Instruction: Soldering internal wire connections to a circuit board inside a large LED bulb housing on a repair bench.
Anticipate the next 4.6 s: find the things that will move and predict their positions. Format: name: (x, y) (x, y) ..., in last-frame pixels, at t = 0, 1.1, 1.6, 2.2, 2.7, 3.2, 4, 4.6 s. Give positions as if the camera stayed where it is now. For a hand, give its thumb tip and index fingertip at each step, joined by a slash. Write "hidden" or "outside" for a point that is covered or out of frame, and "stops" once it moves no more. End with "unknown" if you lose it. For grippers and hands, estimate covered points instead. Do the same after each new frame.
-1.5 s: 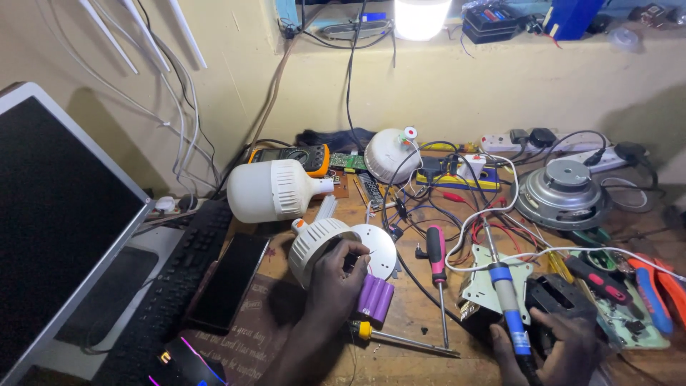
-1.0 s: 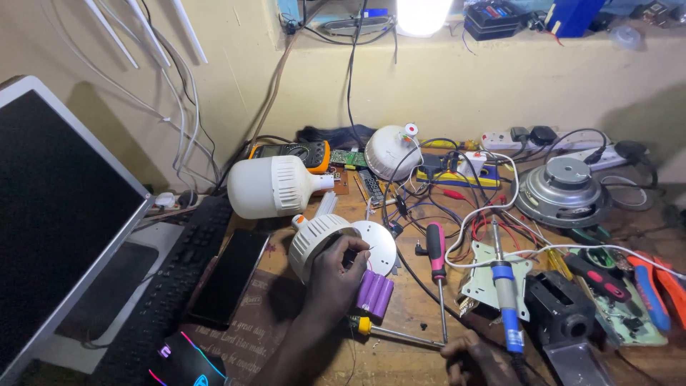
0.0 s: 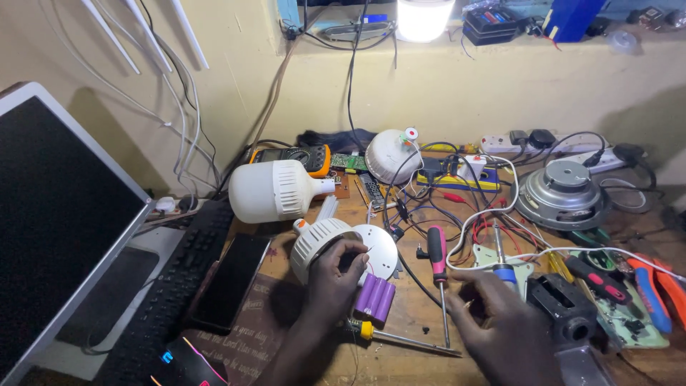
blue and grey soldering iron: (506, 279) (516, 237) (509, 224) (480, 225) (499, 238) (495, 216) (502, 270) (498, 277)
right hand: (449, 305)/(451, 281) (508, 253)/(530, 221) (505, 237)/(523, 208) (481, 235)/(492, 218) (496, 256)/(512, 226) (490, 226)/(501, 204) (502, 285)/(507, 259) (494, 279)/(504, 253)

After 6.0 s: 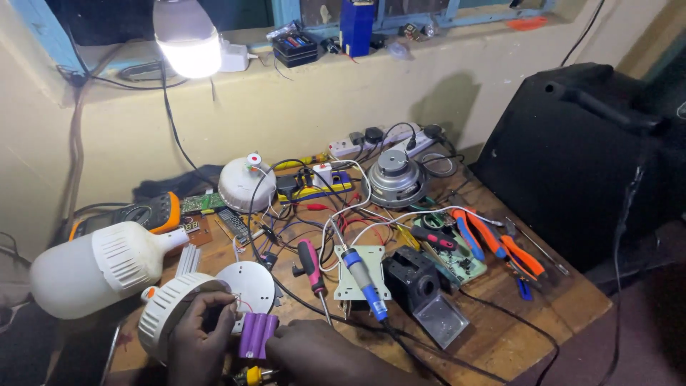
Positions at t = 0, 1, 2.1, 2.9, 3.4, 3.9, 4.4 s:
green-handled pliers: (428, 209) (428, 209) (430, 206) (447, 198) (292, 225) (245, 291) (247, 306)
yellow and black screwdriver: (266, 374) (288, 363) stops
round silver speaker: (396, 179) (396, 179) (396, 179) (396, 190) (379, 199) stops
left hand: (232, 308)/(233, 304) (234, 308)/(237, 304) (236, 307)/(239, 305) (234, 309)/(238, 303) (222, 310)/(229, 303) stops
right hand: (286, 379)/(276, 363) (421, 193)/(424, 180) (424, 215)/(437, 206) (429, 201)/(454, 205) (316, 239)/(279, 238) (237, 314)/(244, 322) (248, 329)/(244, 332)

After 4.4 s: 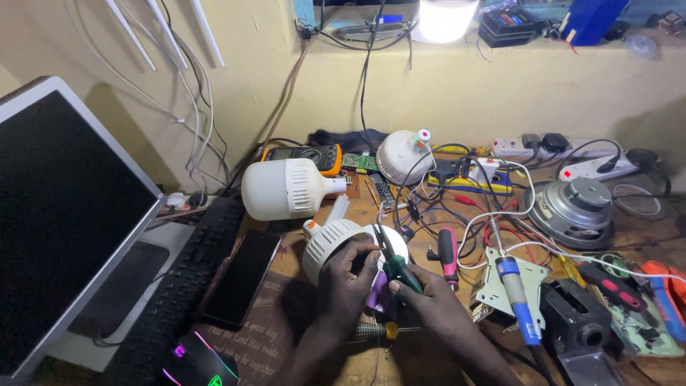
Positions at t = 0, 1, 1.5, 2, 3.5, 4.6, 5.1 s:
purple battery pack: (379, 293) (379, 293) (379, 293) (379, 293) (389, 298) (391, 286) (393, 287)
green-handled pliers: (394, 264) (395, 266) (412, 244) (417, 237) (424, 243) stops
left hand: (374, 256)/(379, 254) (375, 257)/(376, 257) (372, 255)/(375, 254) (375, 256)/(378, 255) (379, 310)/(399, 281) (392, 276)/(393, 265) (388, 264)/(392, 266)
right hand: (391, 284)/(385, 285) (399, 292)/(397, 277) (408, 266)/(416, 251) (415, 273)/(421, 243) (406, 305)/(412, 308) (398, 268)/(407, 243) (402, 304)/(408, 260)

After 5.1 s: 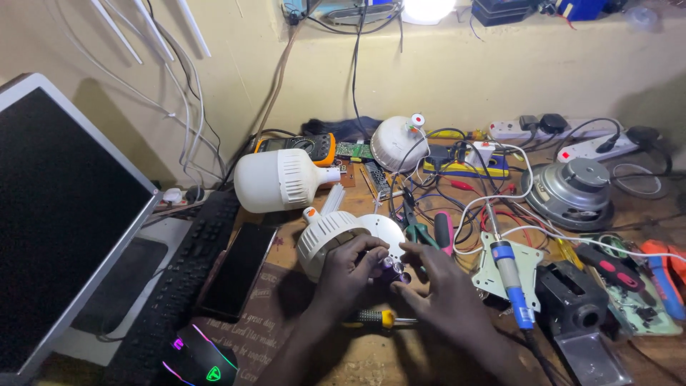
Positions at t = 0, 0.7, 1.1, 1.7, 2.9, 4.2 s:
blue and grey soldering iron: (509, 272) (509, 272) (524, 272) (541, 271) (434, 244) (475, 302)
thin solder wire: hidden (356, 235) (355, 236) (354, 238) (349, 258) (341, 256)
right hand: (399, 289)/(403, 245) (409, 286)/(412, 250) (534, 269)/(509, 252) (543, 294)/(525, 269) (413, 261)/(429, 236) (469, 300)/(477, 295)

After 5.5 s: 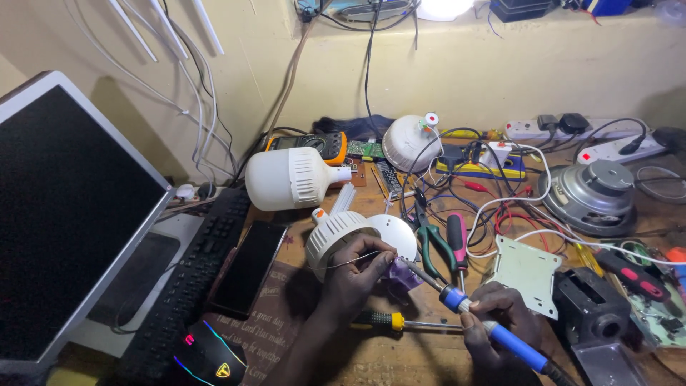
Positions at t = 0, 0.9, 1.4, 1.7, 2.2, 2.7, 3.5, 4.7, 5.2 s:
blue and grey soldering iron: (476, 316) (474, 319) (473, 319) (472, 319) (472, 288) (429, 262) (425, 258) stops
thin solder wire: (352, 261) (353, 265) (353, 266) (353, 267) (354, 268) (350, 268) (378, 295) (388, 348) (388, 348)
left hand: (391, 255)/(390, 253) (391, 257)/(391, 254) (390, 258)/(391, 254) (391, 259)/(392, 255) (391, 258)/(391, 256) (389, 258)/(388, 254) (357, 301)/(370, 274) (379, 260)/(379, 258) (378, 260)/(383, 257)
right hand: (466, 313)/(475, 309) (462, 316)/(474, 313) (468, 320)/(476, 312) (461, 316)/(470, 316) (461, 296)/(472, 278) (405, 282)/(422, 255) (404, 276)/(418, 249) stops

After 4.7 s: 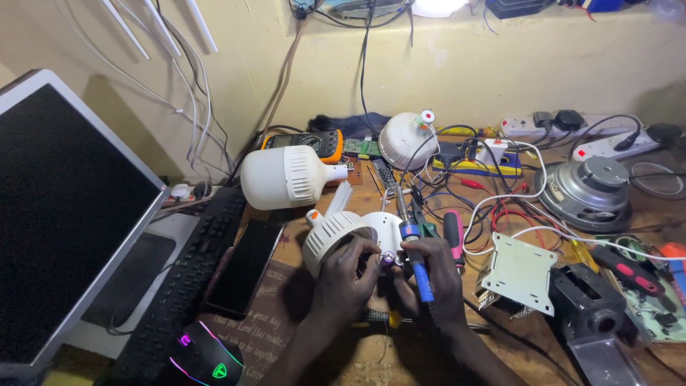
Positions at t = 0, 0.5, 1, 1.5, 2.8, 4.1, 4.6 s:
blue and grey soldering iron: (416, 255) (419, 257) (427, 255) (456, 313) (447, 329) (446, 327) (424, 265)
left hand: (376, 257)/(375, 255) (374, 257)/(380, 254) (383, 263)/(380, 247) stops
right hand: (396, 269)/(407, 246) (399, 269)/(411, 246) (403, 274)/(420, 247) (448, 318)/(449, 314) (444, 337)/(435, 338) (442, 340)/(433, 337) (404, 280)/(416, 256)

